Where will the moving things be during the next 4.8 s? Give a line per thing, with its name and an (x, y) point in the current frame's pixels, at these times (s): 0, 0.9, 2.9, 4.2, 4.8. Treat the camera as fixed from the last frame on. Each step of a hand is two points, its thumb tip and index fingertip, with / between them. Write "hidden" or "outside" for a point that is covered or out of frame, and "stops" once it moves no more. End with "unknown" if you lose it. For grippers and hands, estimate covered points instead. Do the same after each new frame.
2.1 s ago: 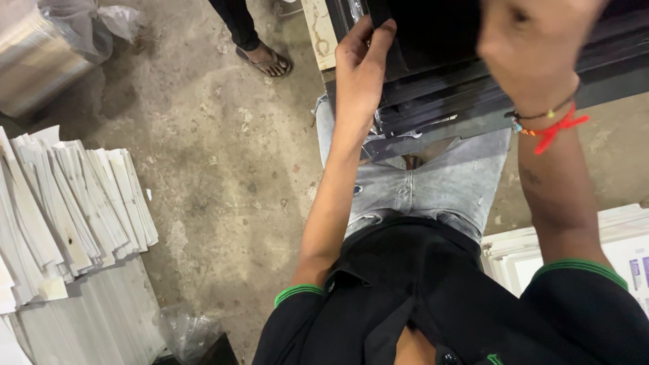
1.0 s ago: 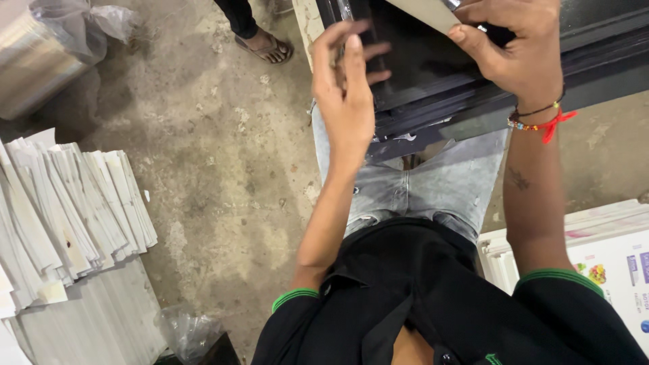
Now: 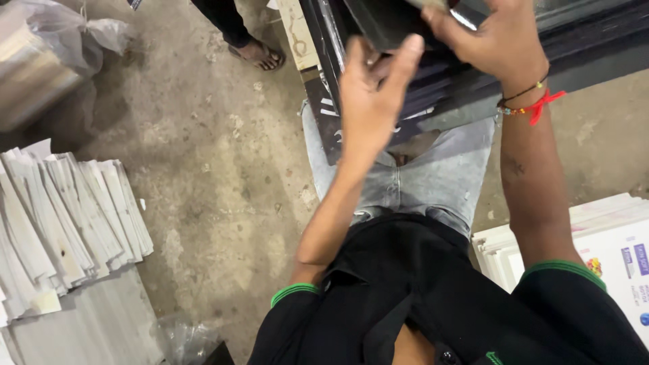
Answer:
glossy black laminated sheet: (416, 18) (415, 28) (433, 31) (426, 26) (434, 26)
left hand: (413, 43)/(408, 40) (378, 39)/(387, 47) (378, 37)/(367, 70) (370, 33)/(383, 38) (366, 29)/(380, 39)
right hand: (461, 18)/(466, 8) (420, 41)/(417, 1) (483, 8)/outside unknown

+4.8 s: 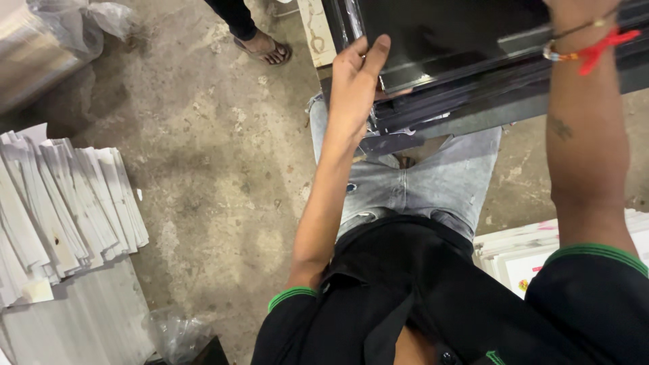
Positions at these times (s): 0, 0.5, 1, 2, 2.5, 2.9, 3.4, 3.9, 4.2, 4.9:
glossy black laminated sheet: (451, 35) (438, 30) (436, 22) (490, 6) (481, 2) outside outside outside outside outside
glossy black laminated sheet: hidden hidden hidden hidden hidden (424, 55) (425, 55) (425, 60) (442, 49) (468, 22)
left hand: (384, 35)/(397, 45) (389, 44)/(396, 54) (392, 40)/(395, 54) (388, 53)/(399, 57) (399, 36)/(387, 66) (394, 52)/(403, 57) (396, 52)/(401, 60) (396, 49)/(404, 56) (400, 46)/(396, 69) (394, 45)/(392, 69)
right hand: (432, 31)/(431, 16) (440, 28)/(445, 15) unknown

